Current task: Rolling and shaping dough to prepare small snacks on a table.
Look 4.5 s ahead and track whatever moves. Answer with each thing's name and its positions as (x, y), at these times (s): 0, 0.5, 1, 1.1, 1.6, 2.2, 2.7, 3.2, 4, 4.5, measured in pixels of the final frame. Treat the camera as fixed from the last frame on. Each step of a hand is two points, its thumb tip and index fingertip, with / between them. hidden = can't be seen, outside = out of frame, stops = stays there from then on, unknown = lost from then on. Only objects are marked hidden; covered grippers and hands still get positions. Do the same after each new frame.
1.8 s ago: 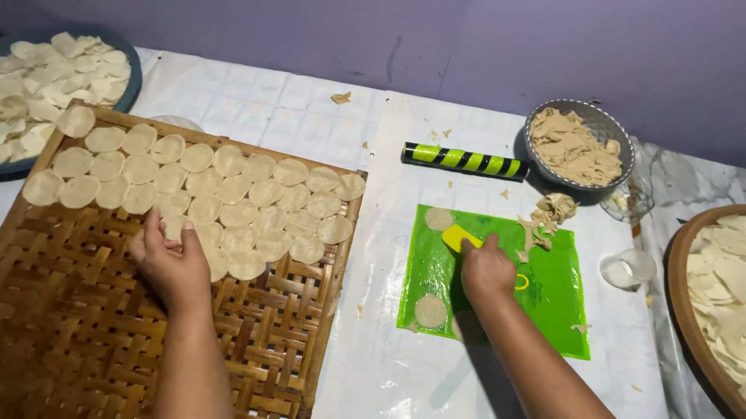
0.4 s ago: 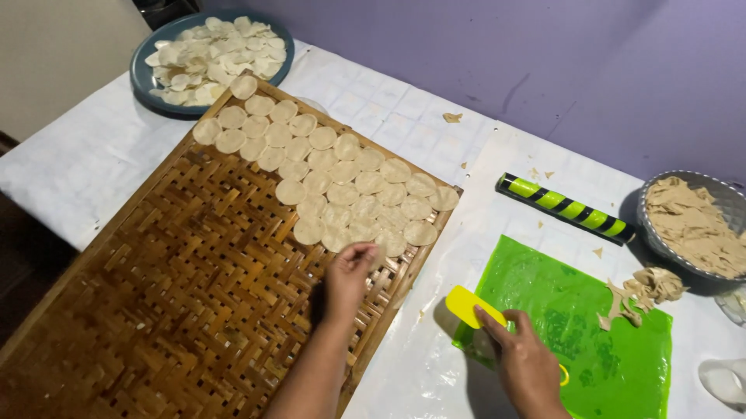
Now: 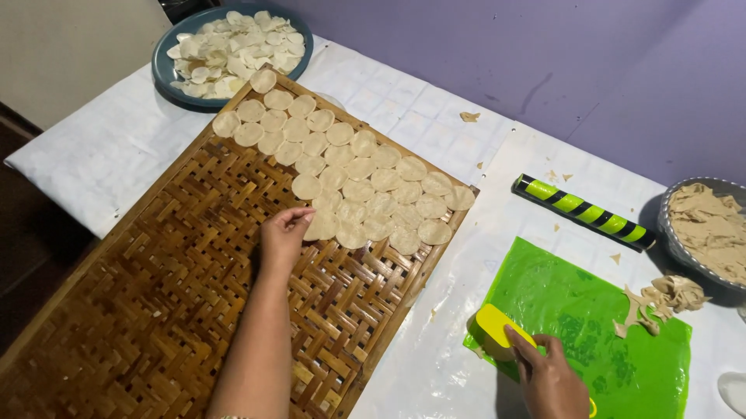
yellow plastic spatula: (521, 341) (542, 356) outside outside outside outside (547, 417) (549, 416) (556, 408) (539, 389)
round dough disc: (499, 347) (499, 347) (499, 347) (499, 347) (499, 347) (499, 347) (499, 347) (499, 347) (499, 347) (477, 345)
round dough disc: (533, 379) (533, 379) (533, 379) (533, 379) (533, 379) (493, 384) (406, 295) (424, 255) (424, 265) (424, 265)
round dough disc: (310, 226) (305, 211) (297, 216) stops
left hand: (305, 222)/(308, 217) (291, 205)/(294, 202) (323, 224)/(322, 209) (359, 238)/(360, 225) (457, 336)/(464, 320) (493, 370)/(499, 384) (423, 305)/(423, 297) (424, 255)/(424, 250) (451, 320)/(449, 300) (469, 324)/(476, 337)
right hand: (519, 357)/(508, 336) (540, 373)/(535, 351) outside outside outside outside outside/(530, 406) outside/(534, 402) (550, 418)/(540, 392) (536, 411)/(524, 378)

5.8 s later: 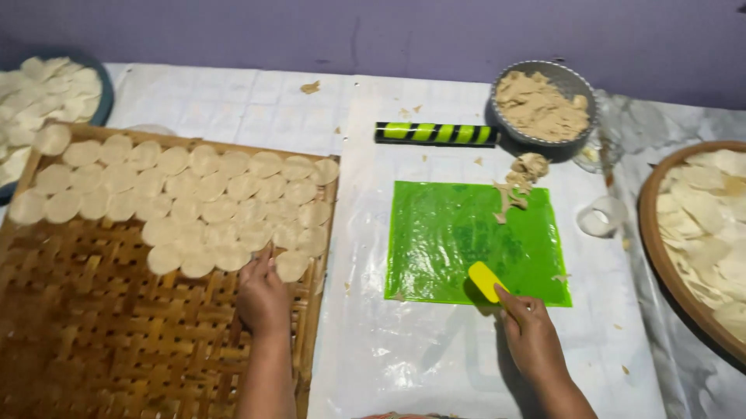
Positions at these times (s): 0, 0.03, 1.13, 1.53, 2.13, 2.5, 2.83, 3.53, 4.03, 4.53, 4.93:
yellow plastic spatula: (500, 298) (511, 294) (530, 218) (513, 189) (500, 248) (518, 257) (591, 302) (596, 283) (604, 295) stops
green and black striped rolling pin: (437, 134) (437, 134) (437, 134) (437, 134) (437, 134) (437, 134) (443, 132) (448, 190) (471, 235) (467, 230) (465, 221)
lump of beige dough: (522, 178) (522, 178) (494, 181) (500, 188) (488, 238) (477, 236) (486, 228) (486, 228) (476, 219) (472, 228) (471, 235)
left hand: (271, 266)/(271, 250) (269, 265)/(269, 250) (443, 255)/(438, 235) (474, 193)/(478, 166) (480, 251)/(482, 222) (482, 247)/(474, 236) (442, 149)/(438, 123) (432, 203)/(436, 175) (462, 239)/(462, 208) (460, 201)/(449, 184) (456, 191)/(446, 173)
right hand: (505, 319)/(497, 291) (516, 312)/(510, 285) (540, 224)/(538, 212) (526, 198)/(514, 189) (524, 268)/(509, 240) (546, 275)/(523, 251) (596, 321)/(590, 291) (582, 284)/(589, 272) (507, 245)/(512, 214) (505, 204)/(518, 190) (505, 190)/(516, 174)

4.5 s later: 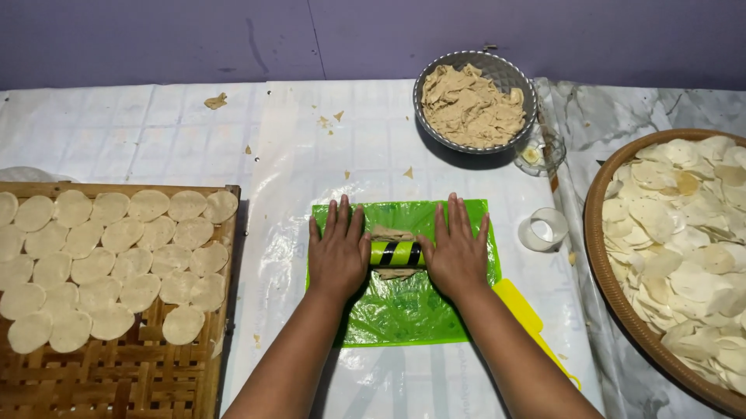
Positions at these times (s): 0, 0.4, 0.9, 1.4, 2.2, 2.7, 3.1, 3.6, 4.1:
green and black striped rolling pin: (394, 253) (394, 241) (402, 264) (399, 316) (395, 258) (394, 257) (391, 297) (385, 297) (388, 257)
lump of beige dough: (395, 254) (398, 259) (403, 253) (401, 262) (396, 274) (398, 271) (394, 264) (398, 275) (393, 286)
left hand: (369, 234)/(361, 211) (369, 218)/(361, 195) (367, 212)/(345, 183) (367, 300)/(354, 267) (368, 232)/(357, 209) (364, 241)/(354, 214) (363, 304)/(362, 278) (363, 307)/(358, 279) (366, 252)/(365, 228)
right hand: (421, 231)/(439, 209) (422, 213)/(438, 190) (435, 206)/(452, 185) (423, 303)/(435, 264) (420, 230)/(436, 213) (419, 236)/(438, 208) (406, 239)/(408, 216) (419, 279)/(427, 272) (415, 238)/(424, 217)

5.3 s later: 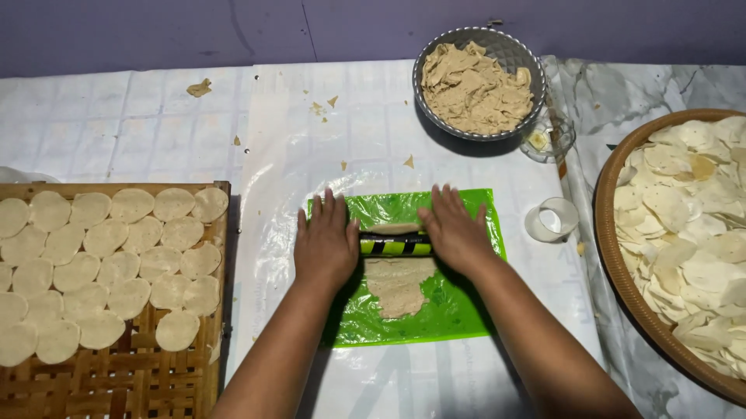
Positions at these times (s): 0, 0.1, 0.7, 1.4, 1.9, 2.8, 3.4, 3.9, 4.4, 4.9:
green and black striped rolling pin: (392, 244) (392, 243) (392, 225) (394, 256) (393, 292) (393, 337) (397, 319) (395, 252) (389, 240) (385, 197)
lump of beige dough: (399, 271) (399, 270) (399, 263) (399, 273) (396, 270) (395, 275) (401, 285) (397, 289) (392, 285) (395, 275)
left hand: (359, 222)/(343, 199) (354, 196)/(334, 174) (356, 179)/(341, 159) (359, 198)/(329, 173) (357, 275)/(354, 244) (362, 334)/(354, 295) (353, 340)/(349, 310) (363, 220)/(347, 197) (356, 249)/(341, 218) (346, 156)/(330, 142)
right hand: (418, 212)/(434, 192) (427, 189)/(442, 171) (422, 173)/(432, 161) (431, 187)/(452, 162) (427, 262)/(435, 234) (425, 321)/(431, 282) (446, 344)/(448, 312) (418, 217)/(430, 193) (411, 250)/(439, 212) (408, 166)/(424, 166)

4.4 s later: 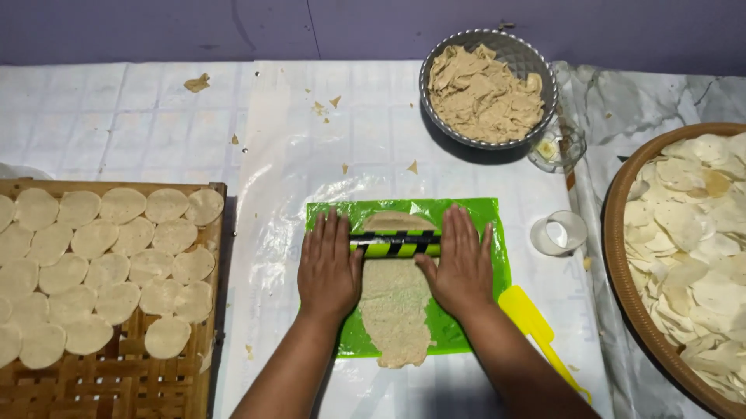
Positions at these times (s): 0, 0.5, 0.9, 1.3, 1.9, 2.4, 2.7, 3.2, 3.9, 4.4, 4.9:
yellow plastic spatula: (540, 336) (540, 336) (540, 336) (540, 336) (540, 336) (538, 337) (537, 337) (452, 215) (490, 210) (537, 307) (579, 363)
green and black striped rolling pin: (394, 243) (391, 197) (391, 193) (390, 235) (387, 226) (398, 201) (399, 209) (392, 250) stops
small strip of dough: hidden hidden hidden hidden hidden hidden hidden (398, 199) (398, 199) (418, 195) (429, 280)
left hand: (360, 252)/(345, 219) (352, 155)/(336, 139) (350, 177)/(349, 153) (361, 225)/(353, 196) (357, 214)/(347, 184) (361, 159)/(347, 145) (365, 181)/(344, 150) (364, 264)/(349, 225) (363, 253)/(350, 228) (400, 195)/(399, 189) (416, 285)/(410, 265)
right hand: (417, 255)/(447, 216) (416, 168)/(432, 168) (432, 217)/(430, 183) (416, 227)/(431, 198) (411, 222)/(427, 187) (491, 250)/(504, 236) (536, 348)/(548, 321) (444, 223)/(444, 218) (477, 210)/(478, 212) (534, 315)/(526, 292) (574, 366)/(586, 347)

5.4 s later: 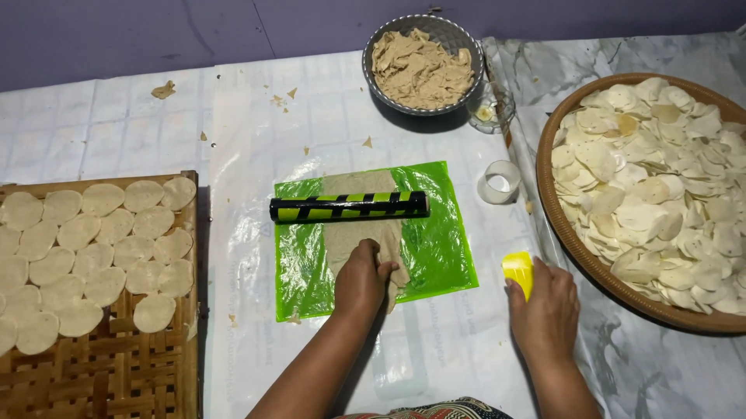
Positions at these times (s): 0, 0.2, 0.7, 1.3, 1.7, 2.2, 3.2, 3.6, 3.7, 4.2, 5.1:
green and black striped rolling pin: (350, 207) (350, 207) (361, 229) (373, 232) (373, 241) (379, 261) (380, 233) (378, 214) (375, 213) (377, 168) (381, 251)
lump of beige dough: (362, 236) (362, 236) (369, 247) (374, 245) (370, 234) (373, 240) (376, 249) (378, 244) stops
left hand: (394, 265)/(378, 254) (392, 263)/(380, 255) (338, 243)/(335, 217) (354, 195)/(343, 172) (356, 218)/(345, 193) (354, 229)/(335, 202) (353, 219)/(340, 195) (348, 201)/(335, 178) (352, 222)/(340, 195) (345, 132)/(332, 126) (347, 219)/(330, 194)
right hand: (507, 284)/(531, 260) (454, 236)/(436, 207) (422, 239)/(404, 212) (407, 190)/(419, 172) (402, 214)/(410, 191) (402, 223)/(408, 198) (405, 216)/(424, 194) (403, 206)/(418, 184) (398, 226)/(415, 200) (395, 134)/(405, 133) (403, 214)/(410, 195)

